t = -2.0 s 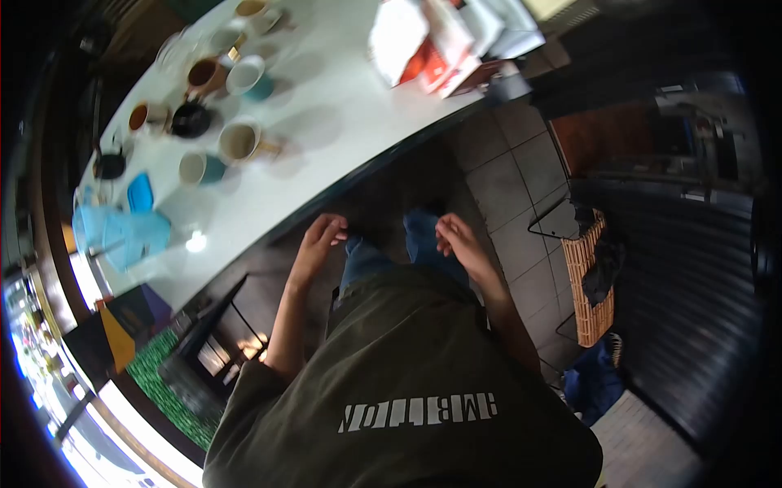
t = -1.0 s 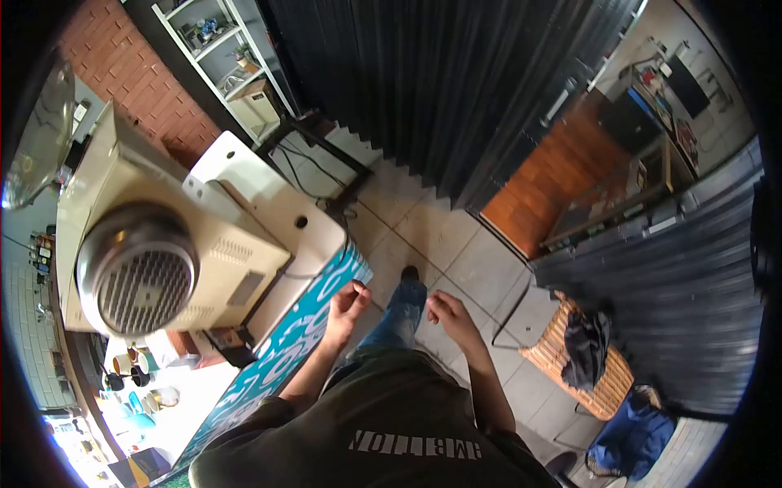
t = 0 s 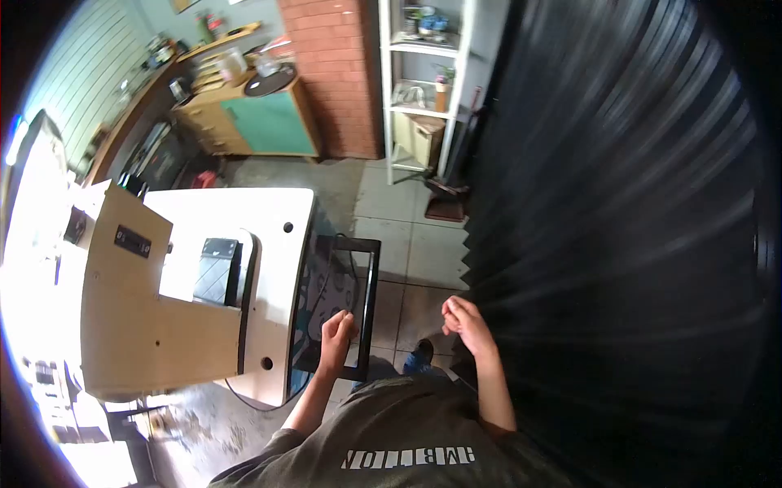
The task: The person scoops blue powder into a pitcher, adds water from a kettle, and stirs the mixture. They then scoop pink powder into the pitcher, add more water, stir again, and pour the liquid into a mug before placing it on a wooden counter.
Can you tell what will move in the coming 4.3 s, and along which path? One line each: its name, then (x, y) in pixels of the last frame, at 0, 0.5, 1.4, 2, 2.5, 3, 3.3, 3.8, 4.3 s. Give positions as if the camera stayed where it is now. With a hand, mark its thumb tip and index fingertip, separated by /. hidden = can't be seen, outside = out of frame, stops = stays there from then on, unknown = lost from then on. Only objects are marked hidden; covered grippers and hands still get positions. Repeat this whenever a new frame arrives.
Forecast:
left hand: (350, 309)/(347, 328) (324, 299)/(336, 299) (316, 206)/(314, 195) (315, 150)/(312, 143) (242, 140)/(241, 134) (202, 133)/(200, 129) (185, 138)/(182, 136) (141, 181)/(138, 178) (119, 204)/(115, 202)
right hand: (450, 297)/(445, 311) (386, 228)/(382, 232) (333, 117)/(335, 114) (303, 108)/(305, 107) (257, 93)/(259, 91) (213, 97)/(214, 96) (181, 110)/(182, 109) (139, 158)/(139, 157) (110, 194)/(110, 194)

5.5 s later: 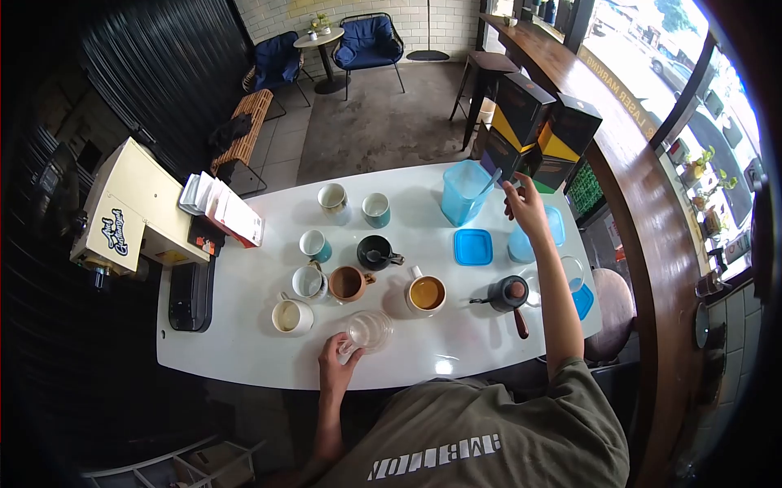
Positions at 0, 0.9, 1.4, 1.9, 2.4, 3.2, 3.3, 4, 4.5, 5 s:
clear glass pitcher: (365, 332) (390, 324) (390, 325) (388, 324) (389, 325) (388, 326) (390, 326) (386, 327) (385, 328) hidden
long metal spoon with dark handle: (487, 187) (480, 191) (496, 177) (572, 231) (551, 227) (553, 229) (556, 228) (486, 178) (470, 183) (478, 178)
left hand: (362, 348)/(345, 333) (378, 338)/(371, 336) (382, 337)/(378, 348) (378, 337)/(378, 352) (378, 335)/(376, 352) (375, 338)/(376, 355) (376, 337)/(377, 356) (376, 342)/(381, 355) (380, 341)/(382, 351) unknown
right hand: (504, 181)/(511, 172) (482, 179)/(483, 172) (512, 168)/(510, 164) (600, 221)/(596, 220) (559, 220)/(562, 217) (557, 229)/(558, 221) (562, 227)/(563, 219) (492, 162)/(492, 157) (473, 174)/(472, 169) (486, 159)/(486, 158)

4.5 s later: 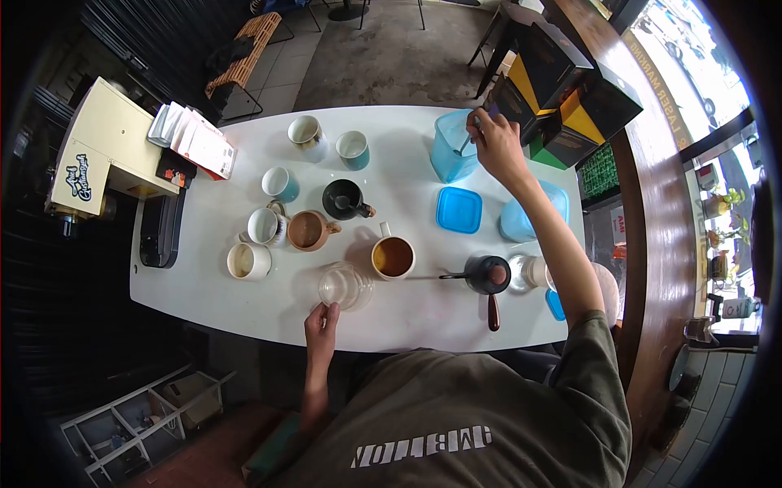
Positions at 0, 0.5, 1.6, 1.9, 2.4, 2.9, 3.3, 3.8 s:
clear glass pitcher: (343, 287) hidden (333, 284) (341, 269) (359, 267) (358, 275) (361, 276) (381, 274)
long metal spoon with dark handle: (468, 138) (479, 134) (495, 152) (440, 216) (379, 300) (523, 156) (481, 142) (500, 146)
right hand: (473, 127)/(473, 121) (493, 113)/(493, 112) (552, 129)/(541, 131) (511, 174)/(499, 176) (420, 339)/(397, 337) (601, 167)/(598, 165) (494, 127)/(504, 123) (503, 165)/(518, 149)

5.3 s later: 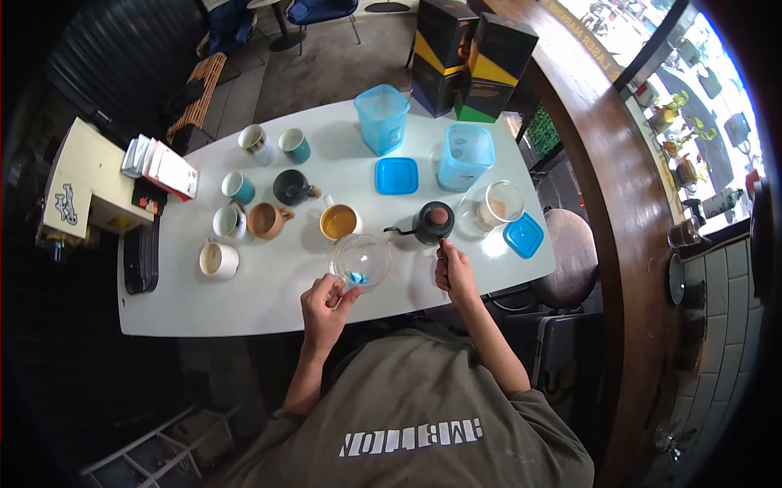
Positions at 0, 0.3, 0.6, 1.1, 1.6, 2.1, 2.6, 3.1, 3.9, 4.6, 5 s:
clear glass pitcher: (360, 261) (357, 262) (366, 256) (377, 251) (379, 248) (376, 247) (378, 248) (375, 246) (369, 241) stops
black gooseneck kettle: (434, 222) (450, 219) (461, 217) (469, 220) (463, 215) (459, 216) (461, 218) (467, 218) (461, 214) (455, 209) (456, 209)
left hand: (362, 285)/(341, 288) (360, 285)/(341, 288) (366, 281)/(347, 284) (374, 277)/(355, 278) (378, 273)/(356, 276) (376, 273)/(356, 275) (377, 274)/(357, 276) (372, 275)/(357, 279) (364, 270)/(352, 271) stops
right hand: (449, 236)/(440, 255) (464, 241)/(455, 263) (476, 249)/(466, 269) (481, 258)/(474, 274) (479, 252)/(471, 269) (475, 252)/(467, 268) (472, 259)/(470, 266) (476, 260)/(476, 262) (472, 257)/(470, 258) (463, 253)/(466, 256) (465, 252)/(467, 255)

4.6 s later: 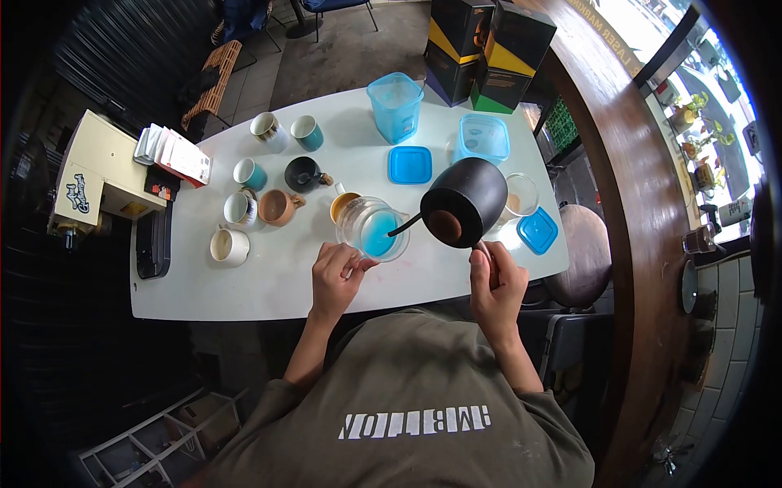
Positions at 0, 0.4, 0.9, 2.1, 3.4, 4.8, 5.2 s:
clear glass pitcher: (373, 229) (373, 231) (375, 231) (363, 250) (291, 249) (261, 245) (264, 243)
black gooseneck kettle: (464, 203) (466, 202) (464, 202) (471, 214) (433, 221) stops
small metal spoon: (310, 177) (310, 177) (310, 177) (310, 177) (310, 177) (264, 253) (273, 258)
left hand: (370, 258)/(355, 260) (367, 258)/(356, 261) (367, 259)/(358, 260) (359, 274)/(344, 278) (291, 269)/(273, 274) (263, 268)/(244, 271) (267, 266)/(247, 269)
right hand: (472, 249)/(475, 251) (473, 248)/(476, 250) (472, 248)/(476, 251) (491, 238)/(479, 256) (371, 228)/(380, 223) (268, 258)/(256, 251) (273, 255)/(270, 251)

